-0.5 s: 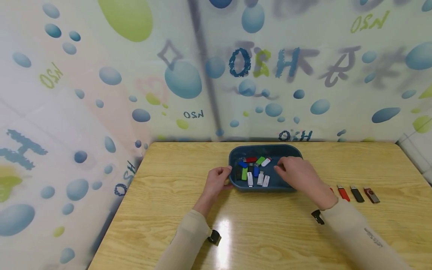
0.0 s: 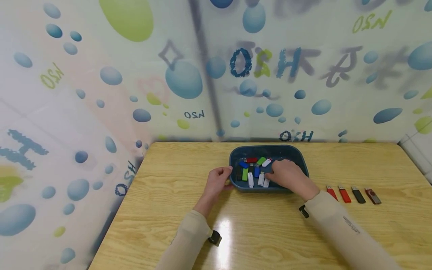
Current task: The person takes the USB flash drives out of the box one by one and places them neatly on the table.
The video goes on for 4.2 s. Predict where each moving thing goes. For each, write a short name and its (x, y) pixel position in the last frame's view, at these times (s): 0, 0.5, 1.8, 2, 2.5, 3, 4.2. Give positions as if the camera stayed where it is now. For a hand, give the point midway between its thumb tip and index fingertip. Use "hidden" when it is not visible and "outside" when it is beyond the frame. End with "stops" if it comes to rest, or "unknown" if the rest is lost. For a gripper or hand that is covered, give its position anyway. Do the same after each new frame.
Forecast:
white and lavender USB drive: (267, 182) (268, 183) (274, 170) (276, 167) (292, 168) (325, 172) hidden
right hand: (267, 180) (267, 181) (271, 172) (271, 168) (287, 170) (319, 175) unknown

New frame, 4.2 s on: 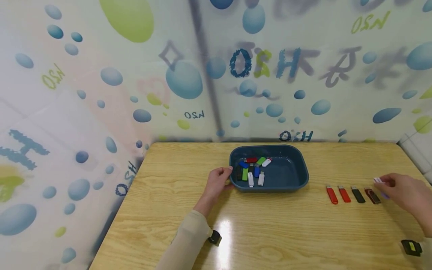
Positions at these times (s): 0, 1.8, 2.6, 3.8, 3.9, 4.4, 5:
light grey USB drive: (261, 179) (261, 179) (261, 179) (261, 175) (261, 175) (264, 171) (277, 167)

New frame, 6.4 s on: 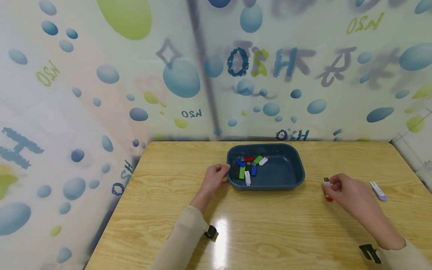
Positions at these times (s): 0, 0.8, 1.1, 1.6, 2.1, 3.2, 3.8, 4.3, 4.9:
light grey USB drive: (327, 184) (333, 207) (333, 209) (334, 210) (335, 214) stops
right hand: (325, 186) (329, 209) (329, 212) (329, 213) (323, 199) (259, 172) (244, 172) (246, 180) (247, 178)

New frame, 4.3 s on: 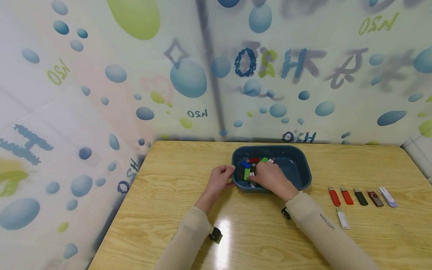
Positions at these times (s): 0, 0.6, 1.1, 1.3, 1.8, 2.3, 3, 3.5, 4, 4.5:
white swivel USB drive: (252, 178) (253, 175) (258, 170) (263, 168) (278, 167) (298, 169) (334, 182) (357, 203) (366, 217) (366, 222)
right hand: (251, 181) (253, 180) (256, 173) (260, 172) (277, 171) (296, 175) (331, 187) (354, 208) (361, 223) (370, 216)

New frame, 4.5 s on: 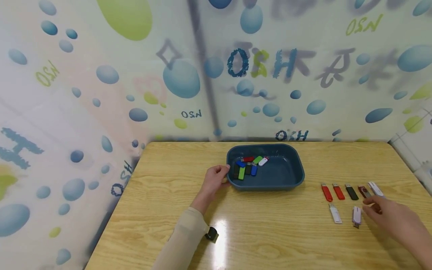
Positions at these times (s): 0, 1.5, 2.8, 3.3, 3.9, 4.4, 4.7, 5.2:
white swivel USB drive: (356, 216) (349, 210) (347, 212) stops
right hand: (360, 211) (347, 212) (347, 215) (331, 188) (280, 171) (260, 165) (254, 164) (251, 164)

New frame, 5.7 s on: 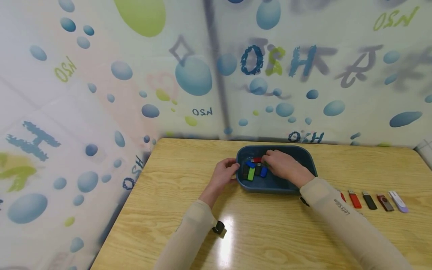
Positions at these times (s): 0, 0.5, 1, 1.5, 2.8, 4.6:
green USB drive: (269, 165) (273, 166) (277, 168) (295, 173) (361, 198) hidden
right hand: (262, 166) (265, 168) (270, 171) (286, 176) (345, 198) unknown

